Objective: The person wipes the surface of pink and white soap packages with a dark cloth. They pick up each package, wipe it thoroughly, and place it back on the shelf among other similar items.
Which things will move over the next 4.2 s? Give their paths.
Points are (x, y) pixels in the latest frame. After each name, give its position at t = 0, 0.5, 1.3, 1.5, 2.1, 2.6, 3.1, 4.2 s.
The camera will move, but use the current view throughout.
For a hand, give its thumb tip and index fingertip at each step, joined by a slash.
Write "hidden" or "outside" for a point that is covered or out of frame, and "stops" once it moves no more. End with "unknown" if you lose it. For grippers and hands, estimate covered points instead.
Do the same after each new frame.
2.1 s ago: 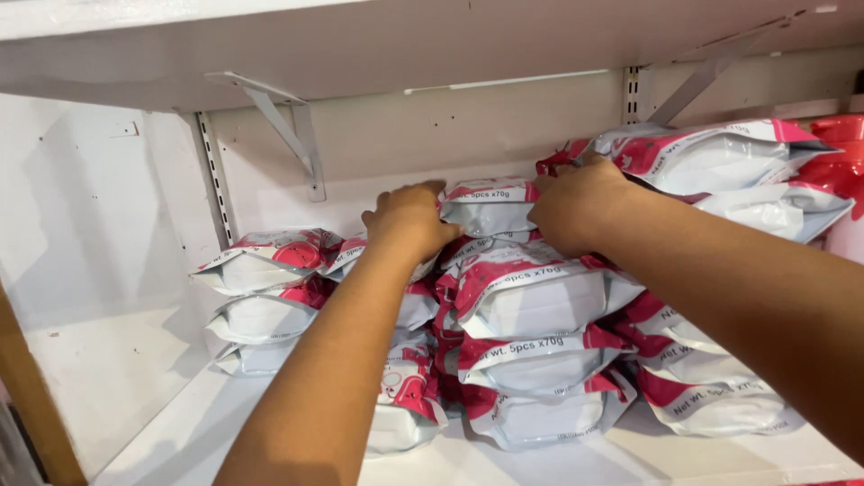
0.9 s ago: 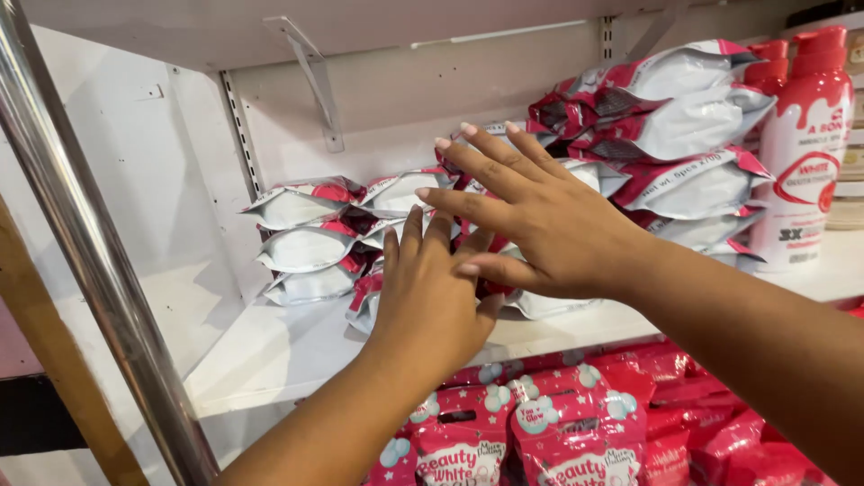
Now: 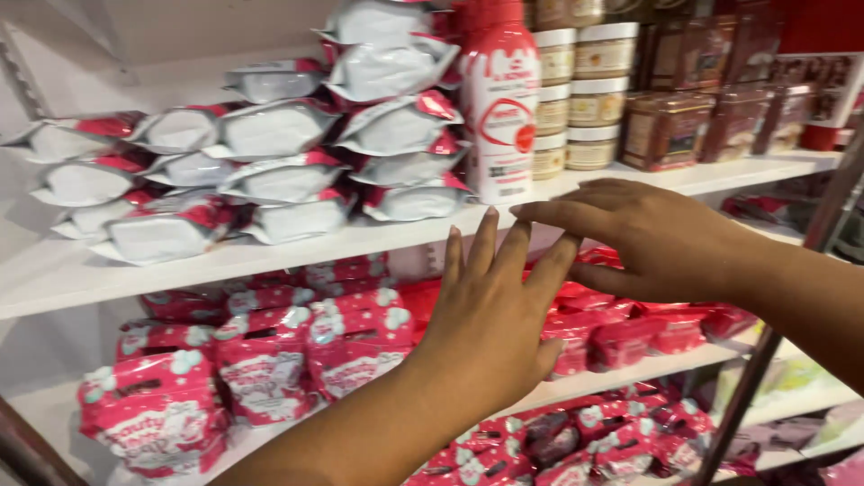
pink and white soap package: hidden (717, 213) (717, 213) (717, 213) (717, 213) (717, 213) (733, 212) (752, 231)
dark gray cloth: hidden (787, 219) (787, 219) (787, 219) (803, 244) (777, 234) (799, 230) (825, 229)
left hand: (554, 347)/(566, 236) (714, 367)/(736, 261) (774, 323)/(835, 246) (816, 320)/(858, 237) outside/(831, 220) (741, 232)/(714, 223) (729, 228)/(702, 219) (752, 256)/(745, 249)
right hand: (572, 272)/(518, 207) (743, 310)/(703, 240) (813, 236)/(803, 219) (823, 236)/(816, 217) (792, 251)/(795, 200) (788, 245)/(786, 223) (810, 236)/(822, 216) (832, 217)/(833, 209)

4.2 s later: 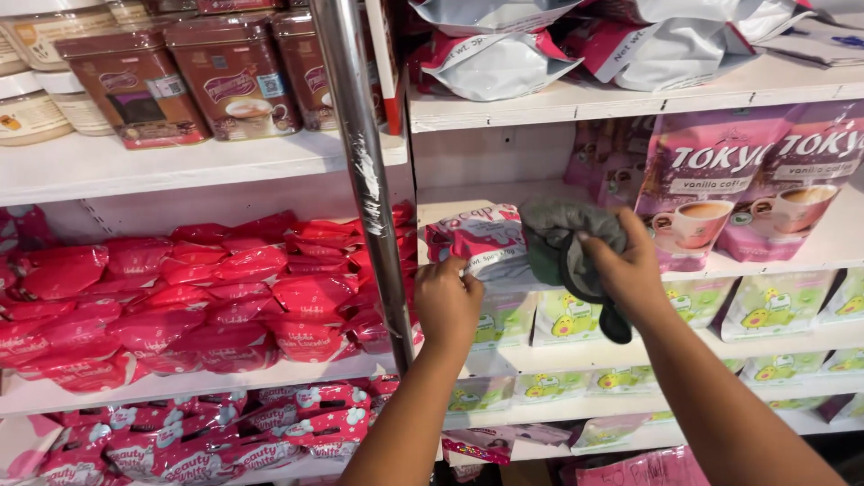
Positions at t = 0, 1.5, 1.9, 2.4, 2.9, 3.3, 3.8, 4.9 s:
pink and white soap package: (477, 242) (462, 280) (468, 263) (462, 264) (467, 234) (464, 252) (487, 253) (494, 266)
dark gray cloth: (574, 254) (474, 256) (515, 234) (550, 258) (552, 250) (568, 247) (436, 265) (564, 295)
left hand: (467, 276)/(462, 265) (478, 310)/(445, 264) (484, 298)/(442, 260) (494, 290)/(499, 249) (483, 268)/(470, 219) (431, 239)/(420, 238) (443, 251)/(451, 243) (445, 253)/(436, 225)
right hand: (583, 238)/(592, 225) (470, 269)/(465, 239) (516, 237)/(517, 215) (556, 258)/(554, 249) (552, 249)/(556, 232) (572, 254)/(575, 238) (463, 271)/(444, 235) (565, 299)/(551, 273)

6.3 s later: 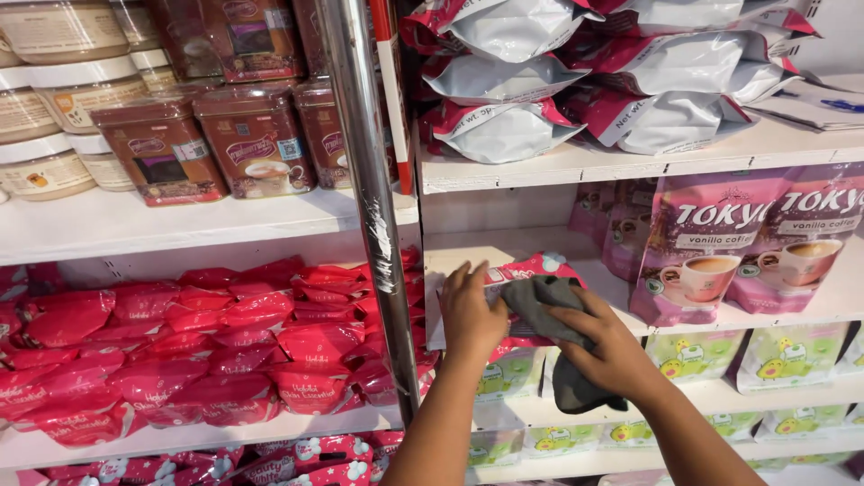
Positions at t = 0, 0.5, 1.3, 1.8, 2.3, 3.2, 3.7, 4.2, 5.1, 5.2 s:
pink and white soap package: (510, 294) (537, 291) (547, 290) (485, 309) (501, 313) (533, 324) (530, 362) (520, 349) (145, 485) (138, 460)
dark gray cloth: (560, 328) (500, 322) (492, 288) (535, 319) (545, 304) (572, 276) (566, 255) (573, 276) stops
left hand: (501, 296)/(484, 261) (438, 281)/(421, 264) (441, 279)/(413, 269) (452, 287)/(416, 267) (518, 280)/(484, 279) (556, 347)/(498, 299) (537, 396)/(461, 340) (520, 403)/(448, 333) (112, 439)/(123, 392) (93, 422)/(113, 382)
right hand: (562, 346)/(549, 310) (473, 323)/(454, 288) (469, 285)/(473, 254) (524, 333)/(530, 286) (542, 284)/(554, 263) (558, 281)/(572, 250) (558, 247)/(562, 223) (591, 340)/(575, 302) (206, 439)/(187, 419) (211, 425)/(209, 371)

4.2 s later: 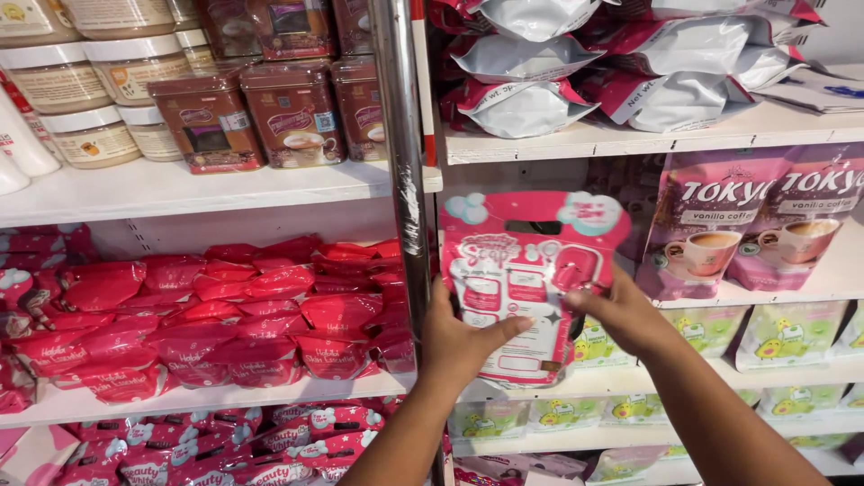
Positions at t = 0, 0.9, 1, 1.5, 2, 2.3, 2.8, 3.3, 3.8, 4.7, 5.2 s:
pink and white soap package: (527, 290) (246, 373) (234, 361) (224, 346) (112, 363) (48, 324) outside outside outside outside outside
left hand: (527, 321)/(471, 276) (228, 340)/(232, 309) (208, 332)/(219, 305) (149, 313)/(182, 301) (54, 318)/(62, 321) (35, 281)/(17, 276) outside outside outside outside outside
right hand: (583, 285)/(571, 259) (303, 334)/(289, 321) (304, 327)/(297, 293) (283, 309)/(306, 256) (201, 316)/(203, 290) (2, 421)/outside (5, 356)/outside outside/(23, 278) outside/(20, 293) outside outside

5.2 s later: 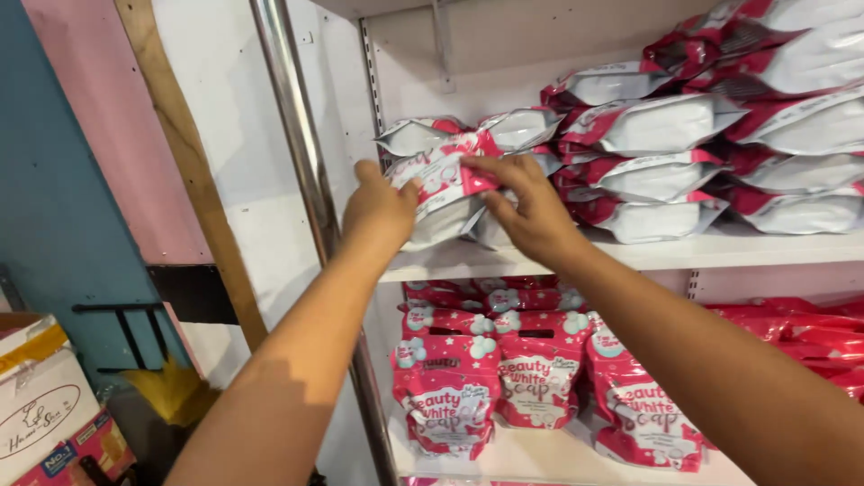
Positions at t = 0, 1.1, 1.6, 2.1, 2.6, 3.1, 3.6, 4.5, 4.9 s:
pink and white soap package: (443, 186) (436, 221) (439, 226) (420, 231) (420, 231) (420, 231) (420, 231) hidden hidden
left hand: (415, 184)/(370, 173) (446, 210)/(397, 198) (441, 218)/(401, 218) (441, 221)/(404, 198) (621, 354)/(574, 276) outside outside outside outside
right hand: (482, 203)/(467, 158) (489, 236)/(484, 194) (499, 249)/(486, 212) (502, 274)/(499, 230) (645, 341)/(621, 284) outside outside outside outside

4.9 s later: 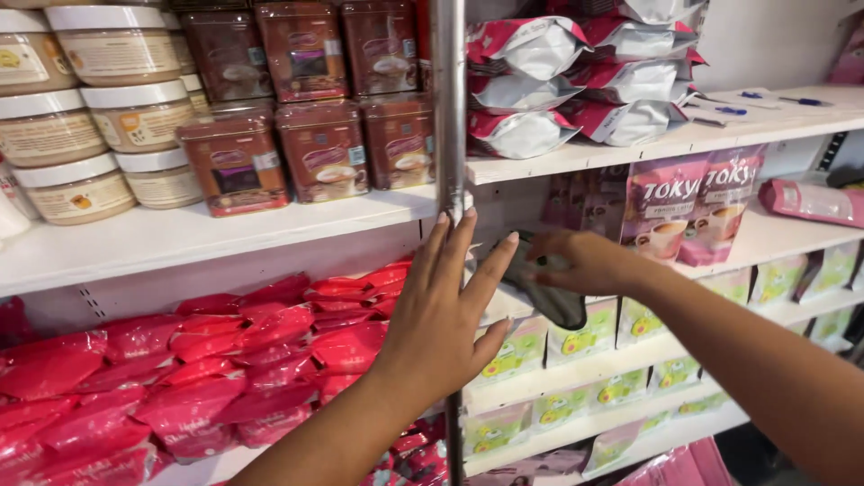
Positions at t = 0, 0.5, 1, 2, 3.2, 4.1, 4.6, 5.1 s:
dark gray cloth: (543, 281) (546, 276) (604, 257) (622, 66) (601, 166) (527, 279) (511, 266) (518, 281)
pink and white soap package: (527, 46) (527, 46) (527, 46) (517, 39) (568, 115) (482, 286) (486, 282) (490, 288)
left hand: (511, 320)/(511, 238) (572, 291)/(573, 216) (564, 105)/(506, 65) (547, 24)/(506, 17) (581, 166)/(535, 96) (491, 278)/(445, 266) (495, 285)/(447, 266) (509, 285)/(442, 268)
right hand: (537, 280)/(532, 259) (511, 284)/(515, 243) (599, 245)/(592, 213) (640, 46)/(650, 11) (634, 97)/(589, 106) (522, 260)/(519, 229) (503, 252)/(505, 233) (513, 272)/(514, 245)

